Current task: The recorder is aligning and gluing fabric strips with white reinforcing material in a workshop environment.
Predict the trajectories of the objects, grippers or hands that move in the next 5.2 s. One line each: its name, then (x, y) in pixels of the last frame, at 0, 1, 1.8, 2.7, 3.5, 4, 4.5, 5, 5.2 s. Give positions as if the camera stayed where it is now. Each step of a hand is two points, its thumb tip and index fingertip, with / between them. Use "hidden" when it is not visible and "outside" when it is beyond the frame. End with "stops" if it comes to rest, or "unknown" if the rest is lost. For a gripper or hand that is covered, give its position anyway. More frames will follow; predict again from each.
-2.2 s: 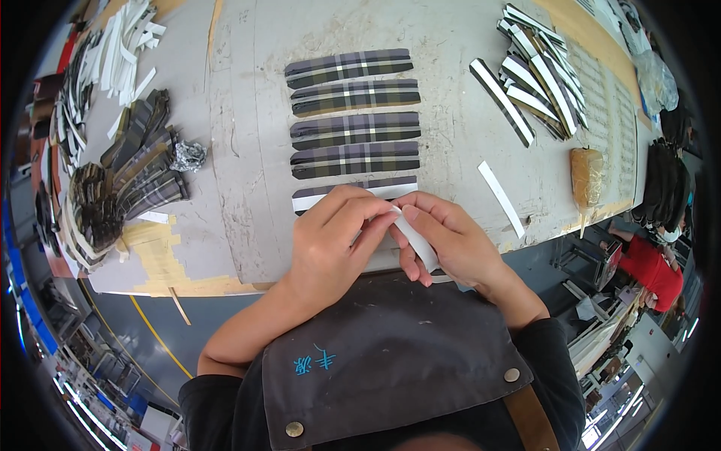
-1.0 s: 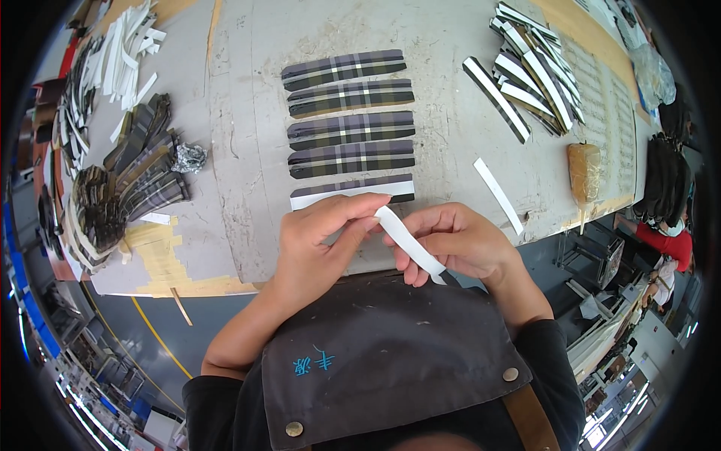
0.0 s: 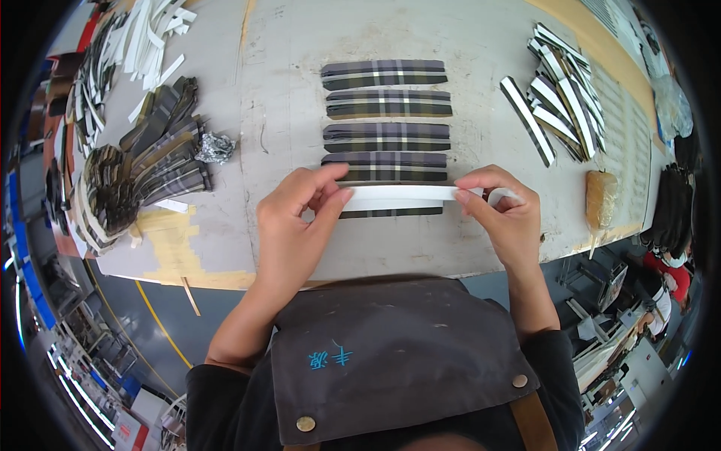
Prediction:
white reinforcing strip: (401, 193) (384, 167) stops
white reinforcing strip: (502, 195) (476, 171) (405, 204) (397, 139) (390, 140) (387, 139) (385, 140) (372, 137) (370, 138)
left hand: (345, 195)/(346, 175) (326, 170)/(313, 136) (372, 203)/(383, 191) (323, 151)/(319, 133) (331, 149)/(327, 144) (320, 144)/(315, 143) (319, 147)/(314, 147) (314, 135)/(308, 130) (319, 134)/(311, 132)
right hand: (457, 197)/(455, 184) (439, 169)/(447, 156) (434, 225)/(428, 206) (444, 144)/(451, 146) (448, 177)/(449, 168) (444, 147)/(455, 150) (444, 144)/(455, 148) (389, 155)/(369, 138) (387, 160)/(364, 140)

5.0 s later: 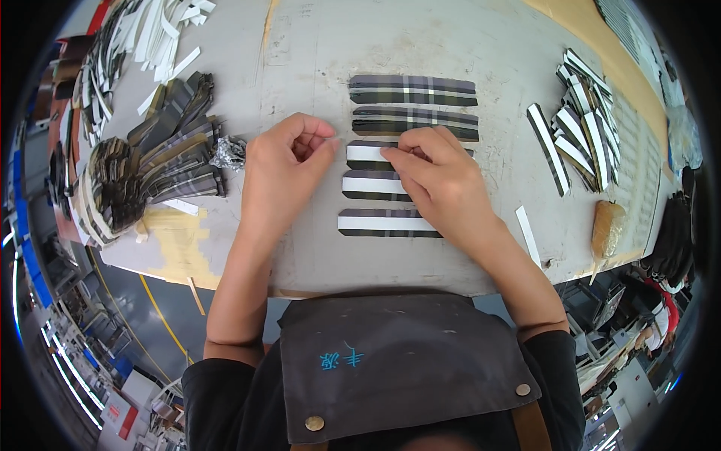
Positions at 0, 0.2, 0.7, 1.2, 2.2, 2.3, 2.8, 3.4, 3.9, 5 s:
white reinforcing strip: (528, 236) (528, 236) (528, 236) (493, 232) (416, 126) (414, 125) (404, 121) (412, 121) stops
left hand: (333, 145)/(327, 139) (338, 144)/(330, 141) (321, 138)/(314, 138) (435, 210)/(430, 202) (352, 129)/(341, 134) (352, 128)/(341, 133) (351, 126)/(337, 132) (366, 174)/(375, 141) (314, 109)/(323, 86) (368, 138)/(367, 136)
right hand: (408, 172)/(391, 154) (406, 176)/(384, 155) (450, 195)/(449, 171) (480, 225)/(490, 221) (474, 133)/(475, 132) (475, 132)/(476, 130) (459, 129)/(458, 118) (431, 174)/(416, 144) (451, 165)/(437, 137) (432, 160)/(432, 162)

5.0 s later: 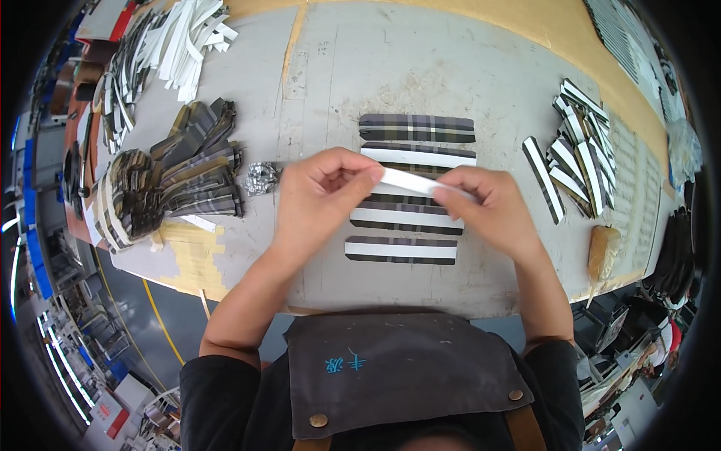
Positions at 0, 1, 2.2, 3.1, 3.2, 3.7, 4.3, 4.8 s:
white reinforcing strip: (415, 183) (417, 130) (409, 129) stops
left hand: (376, 173)/(375, 171) (360, 131)/(347, 135) (332, 149)/(351, 125) stops
right hand: (433, 194)/(434, 195) (470, 134)/(478, 142) (408, 156)/(403, 131) stops

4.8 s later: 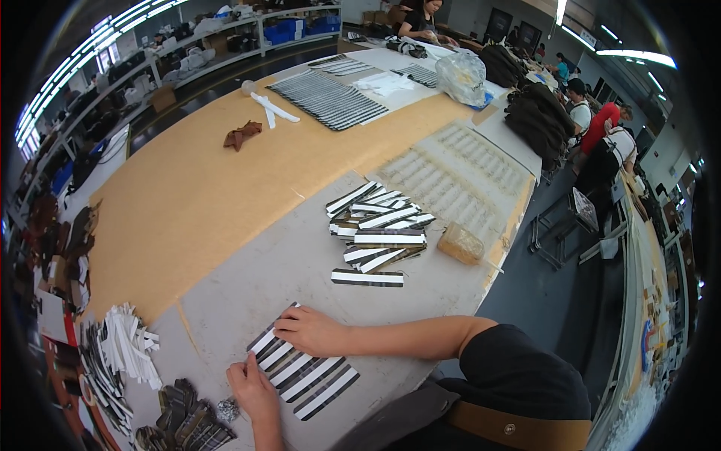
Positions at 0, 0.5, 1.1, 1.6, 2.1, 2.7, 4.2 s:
right hand: (293, 344)/(278, 334) (294, 344)/(279, 334) (294, 343)/(278, 333) (295, 342)/(279, 333) (298, 342)/(281, 333) (300, 338)/(283, 330) (298, 330)/(284, 324)

